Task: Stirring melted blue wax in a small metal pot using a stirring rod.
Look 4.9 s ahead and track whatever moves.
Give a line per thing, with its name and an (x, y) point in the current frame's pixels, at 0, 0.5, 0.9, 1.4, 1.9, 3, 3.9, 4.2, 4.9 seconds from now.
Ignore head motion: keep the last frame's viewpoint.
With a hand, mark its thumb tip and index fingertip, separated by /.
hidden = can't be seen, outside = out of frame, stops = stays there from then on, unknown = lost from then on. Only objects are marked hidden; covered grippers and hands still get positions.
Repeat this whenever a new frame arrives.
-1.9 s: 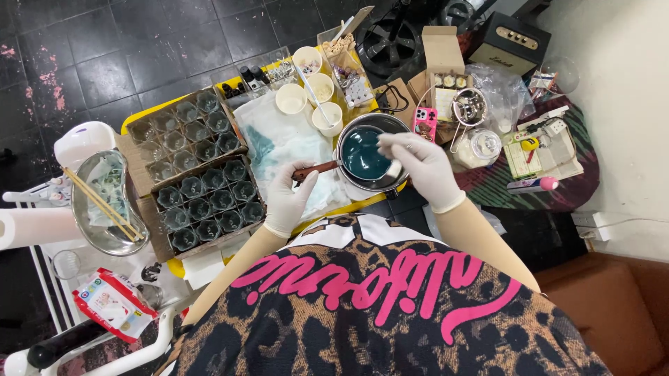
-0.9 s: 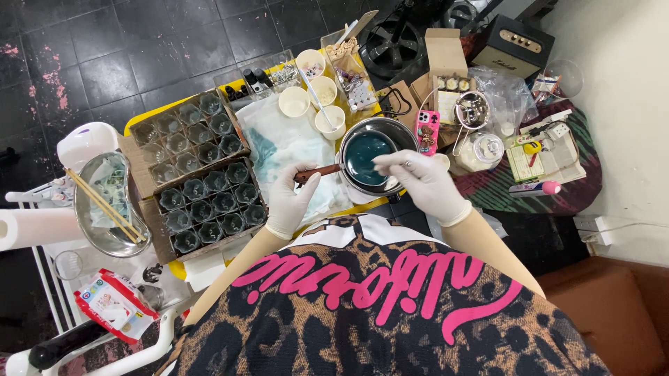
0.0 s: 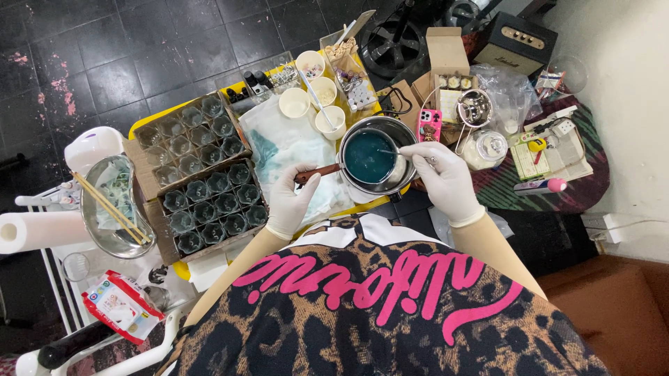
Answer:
thin metal stirring rod: (405, 156) (404, 153) (388, 168) (392, 171) (404, 166) (361, 134) (391, 130) (397, 144) (383, 154)
right hand: (414, 158)/(404, 152) (413, 159)/(407, 147) (396, 175)/(390, 167) (400, 174)/(392, 165) (409, 165)/(404, 154) (360, 142)/(353, 132) (393, 132)/(390, 121) (398, 151)/(390, 141) (386, 157)/(378, 147)

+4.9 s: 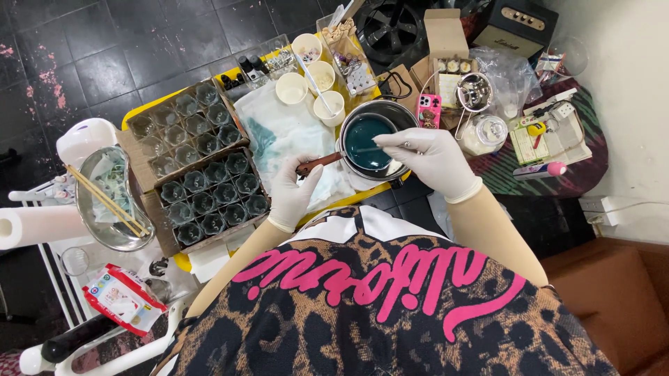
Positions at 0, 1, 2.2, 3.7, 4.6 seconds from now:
thin metal stirring rod: (385, 147) (406, 144) (418, 125) (408, 125) (403, 132)
right hand: (388, 151)/(380, 141) (410, 144)/(404, 132) (454, 118)/(445, 111) (438, 119)/(432, 114) (431, 120)/(423, 117)

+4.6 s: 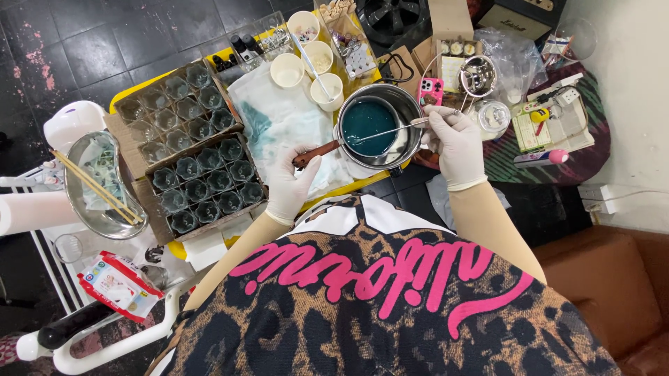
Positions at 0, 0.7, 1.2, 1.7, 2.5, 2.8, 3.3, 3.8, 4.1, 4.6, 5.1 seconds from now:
thin metal stirring rod: (406, 126) (417, 123) (403, 120) (381, 140) (390, 121) (398, 141) (395, 104) (390, 116) (409, 121) (402, 123) (382, 115)
right hand: (435, 114)/(427, 110) (429, 121)/(425, 114) (420, 121)/(415, 114) (385, 142)/(379, 135) (392, 127)/(384, 118) (402, 132)/(397, 121) (393, 108)/(390, 98) (391, 122)/(386, 110) (414, 120)/(408, 109) (401, 127)/(394, 117) (384, 120)/(379, 111)

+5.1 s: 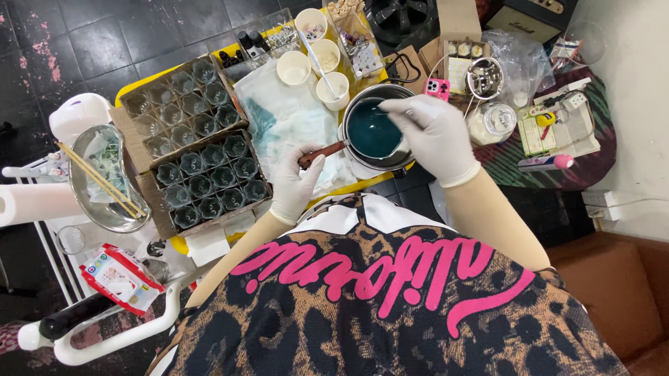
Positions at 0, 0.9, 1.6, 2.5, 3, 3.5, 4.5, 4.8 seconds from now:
thin metal stirring rod: (389, 112) (400, 133) (409, 135) (373, 127) (390, 148) (408, 114) (382, 129) (398, 140)
left hand: (322, 160)/(319, 149) (322, 160)/(319, 149) (317, 158)/(314, 148) (300, 156)/(299, 148) (302, 156)/(301, 147) (303, 158)/(301, 148) (310, 157)/(308, 147) (309, 157)/(307, 146)
right hand: (390, 117)/(386, 108) (395, 140)/(390, 130) (411, 134)/(404, 126) (376, 134)/(366, 128) (393, 149)/(380, 142) (414, 119)/(401, 108) (380, 135)/(372, 128) (403, 138)/(392, 128)

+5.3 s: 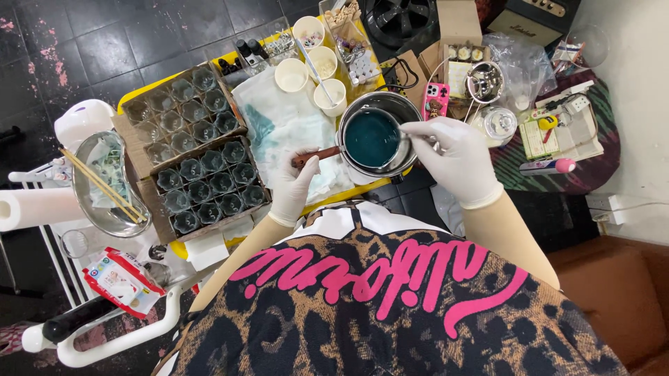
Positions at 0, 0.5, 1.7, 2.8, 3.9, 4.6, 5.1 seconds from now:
thin metal stirring rod: (409, 137) (399, 137) (404, 137) (390, 137) (391, 148) (408, 135) (401, 136)
right hand: (414, 138)/(406, 129) (401, 144)/(392, 133) (408, 141)/(400, 130) (390, 143)/(384, 134) (392, 150)/(384, 143) (413, 136)/(406, 128) (411, 144)/(402, 133)

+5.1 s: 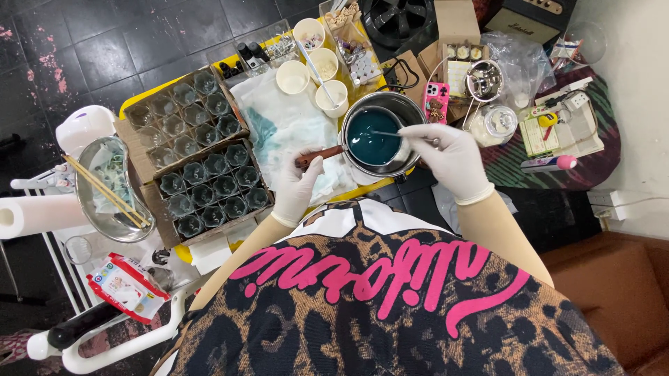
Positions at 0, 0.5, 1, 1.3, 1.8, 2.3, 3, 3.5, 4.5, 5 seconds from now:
thin metal stirring rod: (401, 136) (396, 143) (394, 151) (414, 146) (416, 145) (417, 141) (402, 159) (412, 150) (414, 141) (394, 138)
right hand: (411, 143)/(403, 133) (404, 149)/(395, 142) (400, 155)/(393, 148) (424, 149)/(414, 142) (426, 149)/(416, 141) (425, 146)/(417, 136) (409, 160)/(401, 152) (421, 154)/(412, 145) (424, 141)/(414, 132) (400, 143)/(397, 130)

